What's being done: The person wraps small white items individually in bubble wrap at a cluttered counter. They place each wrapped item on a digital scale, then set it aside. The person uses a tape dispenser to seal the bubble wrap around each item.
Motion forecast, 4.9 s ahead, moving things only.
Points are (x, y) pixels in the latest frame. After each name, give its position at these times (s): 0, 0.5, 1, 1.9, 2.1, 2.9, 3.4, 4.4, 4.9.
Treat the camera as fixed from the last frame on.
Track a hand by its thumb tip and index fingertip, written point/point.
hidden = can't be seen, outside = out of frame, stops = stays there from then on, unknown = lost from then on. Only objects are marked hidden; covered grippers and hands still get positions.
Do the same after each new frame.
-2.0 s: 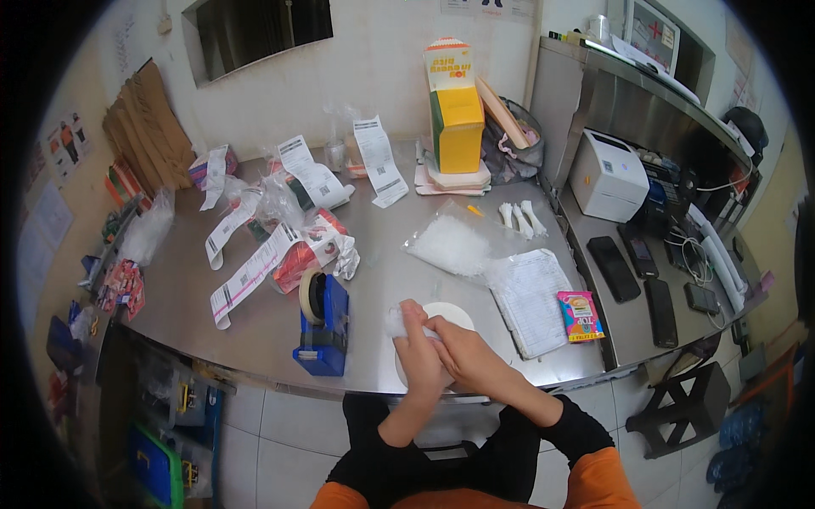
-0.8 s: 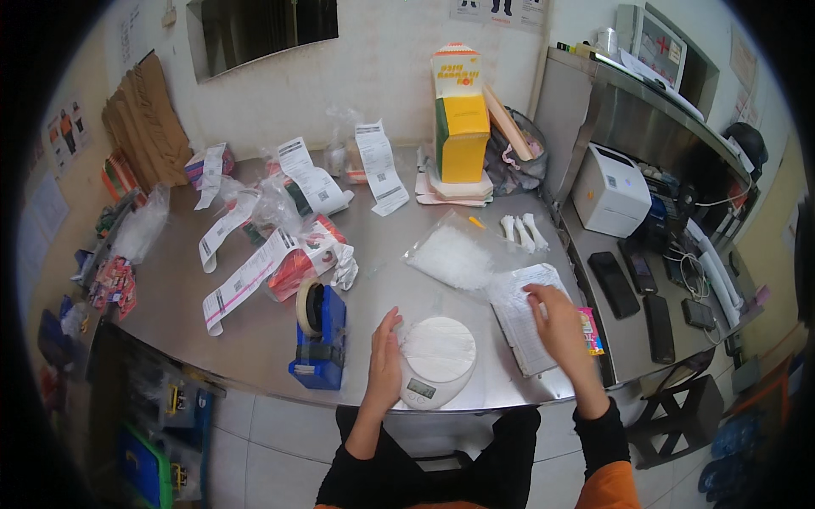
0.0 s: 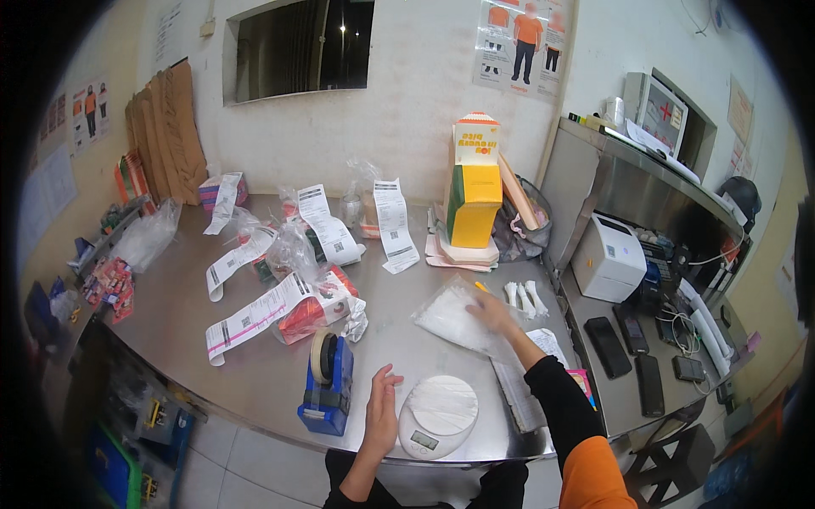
handful of white wrapped straws: hidden hidden (508, 321) (575, 328) (558, 325) (571, 318) (557, 329) (554, 342) (521, 394)
left hand: (387, 385)/(389, 366) (395, 389)/(391, 368) (398, 389)/(390, 368) (479, 423)/(489, 411) (521, 363)/(535, 358) (516, 356)/(537, 348) (518, 333)/(514, 320) (506, 360)/(528, 352) (519, 347)/(530, 332)
right hand: (469, 306)/(472, 299) (490, 311)/(495, 315) (495, 313)/(493, 318) (571, 332)/(565, 336) (557, 312)/(548, 315) (579, 305)/(568, 304) (552, 326)/(545, 334) (554, 333)/(543, 343) (506, 415)/(516, 419)

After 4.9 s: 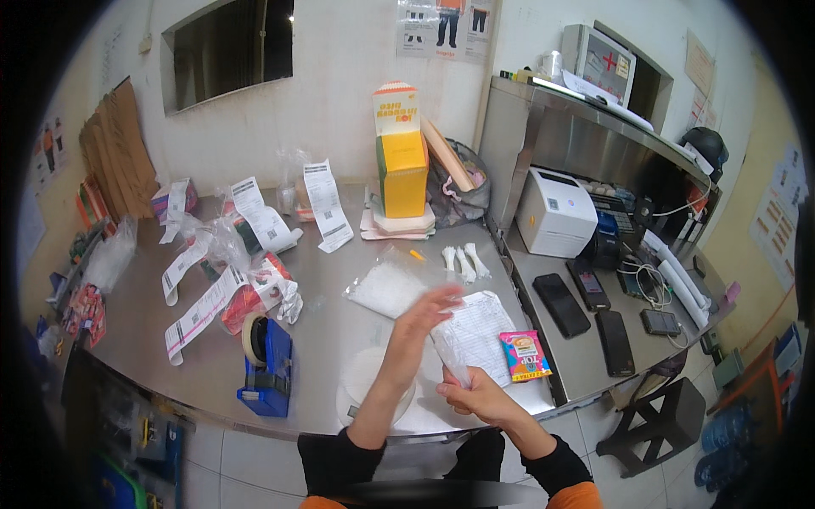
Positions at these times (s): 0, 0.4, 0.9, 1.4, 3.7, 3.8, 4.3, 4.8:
handful of white wrapped straws: (453, 361) (438, 402) (361, 364) (364, 363) hidden hidden hidden hidden
left hand: (430, 311)/(448, 294) (371, 387)/(397, 377) (352, 393)/(336, 363) (360, 389)/(341, 360) (365, 399)/(344, 360) (366, 399)/(345, 360) (357, 391)/(335, 356) (299, 379)/(299, 364)
right hand: (438, 385)/(451, 389) (425, 412)/(428, 418) (370, 378)/(373, 359) (383, 376)/(380, 361) (389, 345)/(389, 344) (391, 344)/(390, 344) (408, 327)/(416, 326) (392, 321)/(392, 318)

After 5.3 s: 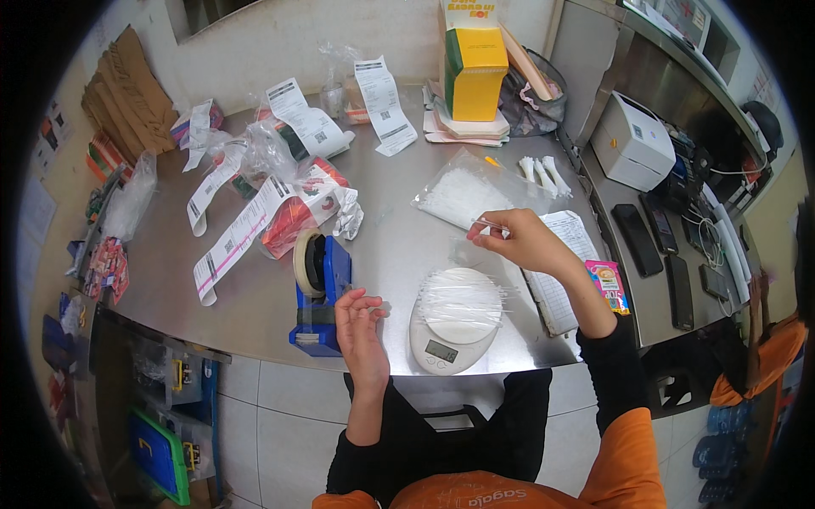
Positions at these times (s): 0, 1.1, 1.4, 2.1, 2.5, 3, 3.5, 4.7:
bunch of white wrapped straws: (460, 302) (457, 302) (455, 276) (565, 251) (595, 294) (632, 307) (644, 316) (659, 295)
right hand: (479, 240)/(475, 235) (457, 324)/(457, 259) (449, 281)/(453, 262) (533, 233)/(523, 245) (526, 278)/(525, 294) (565, 294)/(572, 311) (585, 307)/(596, 324) (600, 296)/(595, 306)

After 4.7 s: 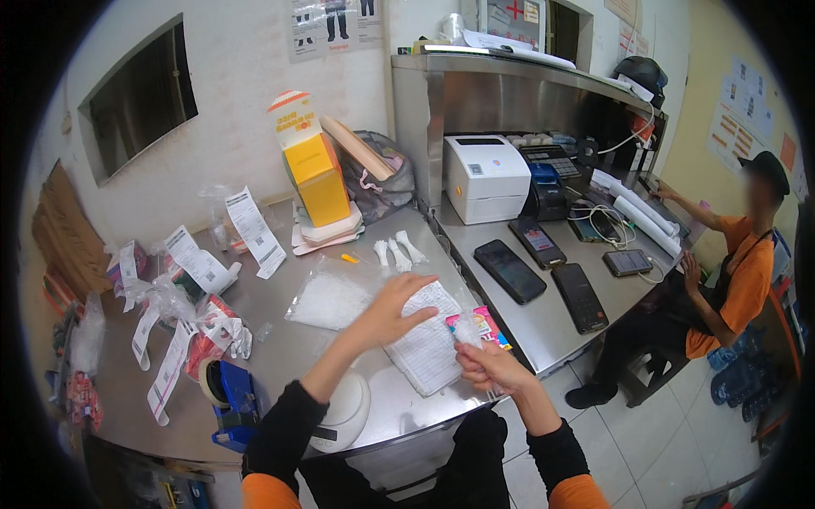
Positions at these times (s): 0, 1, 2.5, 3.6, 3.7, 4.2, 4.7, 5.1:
bunch of white wrapped straws: (469, 341) (423, 457) (358, 503) (241, 484) (230, 480) (237, 459) (238, 456) (242, 479)
left hand: (437, 315)/(439, 280) (441, 461)/(442, 447) (376, 491)/outside (236, 465)/(252, 494) (231, 461)/(245, 488) (247, 450)/(256, 436) (253, 439)/(259, 436) (255, 456)/(256, 454)
right hand: (462, 347)/(461, 357) (395, 468)/(401, 458) (379, 429)/(370, 430) (253, 482)/(247, 455) (253, 441)/(247, 420) (246, 443)/(249, 442) outside (340, 501)/(336, 495)

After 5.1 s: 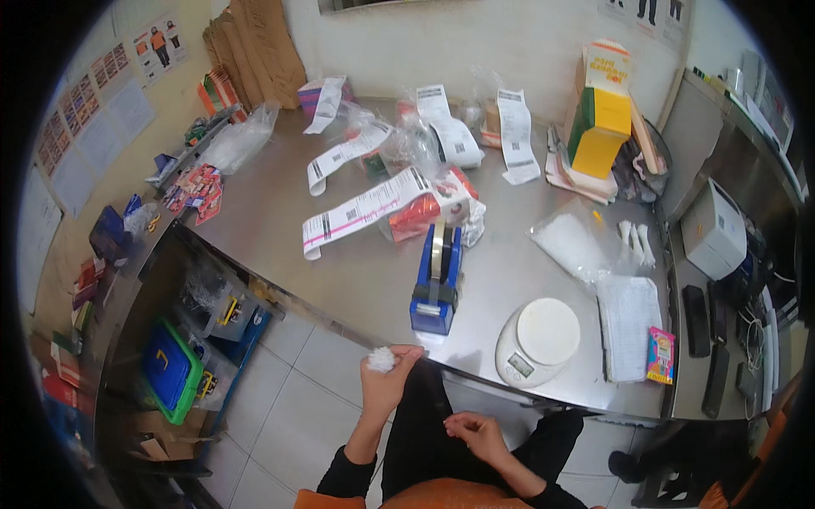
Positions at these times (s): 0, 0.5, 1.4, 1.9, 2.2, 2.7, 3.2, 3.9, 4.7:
bunch of white wrapped straws: (381, 363) (396, 367) (508, 362) (526, 365) (534, 345) (527, 340) (517, 333) (539, 414) (546, 402)
strip of clear tape: (436, 388) (451, 373) hidden hidden hidden hidden hidden hidden hidden
left hand: (418, 347)/(417, 345) (450, 366)/(452, 360) (522, 381)/(523, 307) (531, 399)/(549, 337) (520, 371)/(516, 341) (513, 338)/(510, 344) (500, 320)/(500, 338) (537, 406)/(533, 395) (527, 405)/(532, 377)
right hand: (446, 427)/(443, 418) (454, 382)/(456, 356) (503, 388)/(532, 371) (506, 385)/(500, 362) (516, 356)/(512, 344) (508, 350)/(505, 333) (519, 358)/(525, 330) (539, 396)/(541, 388) (558, 420)/(556, 424)

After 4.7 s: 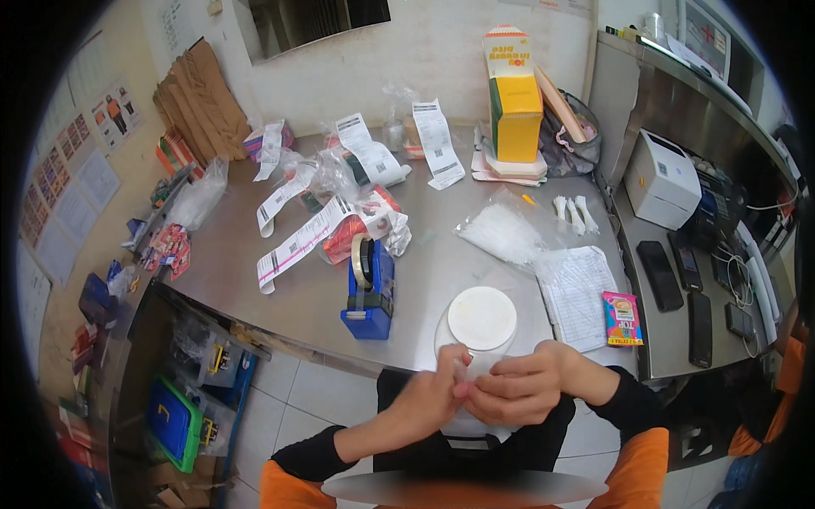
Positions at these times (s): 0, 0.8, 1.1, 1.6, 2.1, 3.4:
bunch of white wrapped straws: (474, 379) (407, 254) (393, 244) (437, 298) (464, 351) (475, 351)
left hand: (464, 386)/(459, 358) (388, 266)/(396, 252) (376, 251)/(374, 235) (415, 279)/(421, 260) (464, 337)/(478, 351) (454, 354)/(460, 395)
right hand: (481, 393)/(480, 398) (401, 309)/(393, 284) (415, 324)/(405, 320) (449, 312)/(443, 313) (479, 344)/(455, 338) (478, 360)/(468, 358)

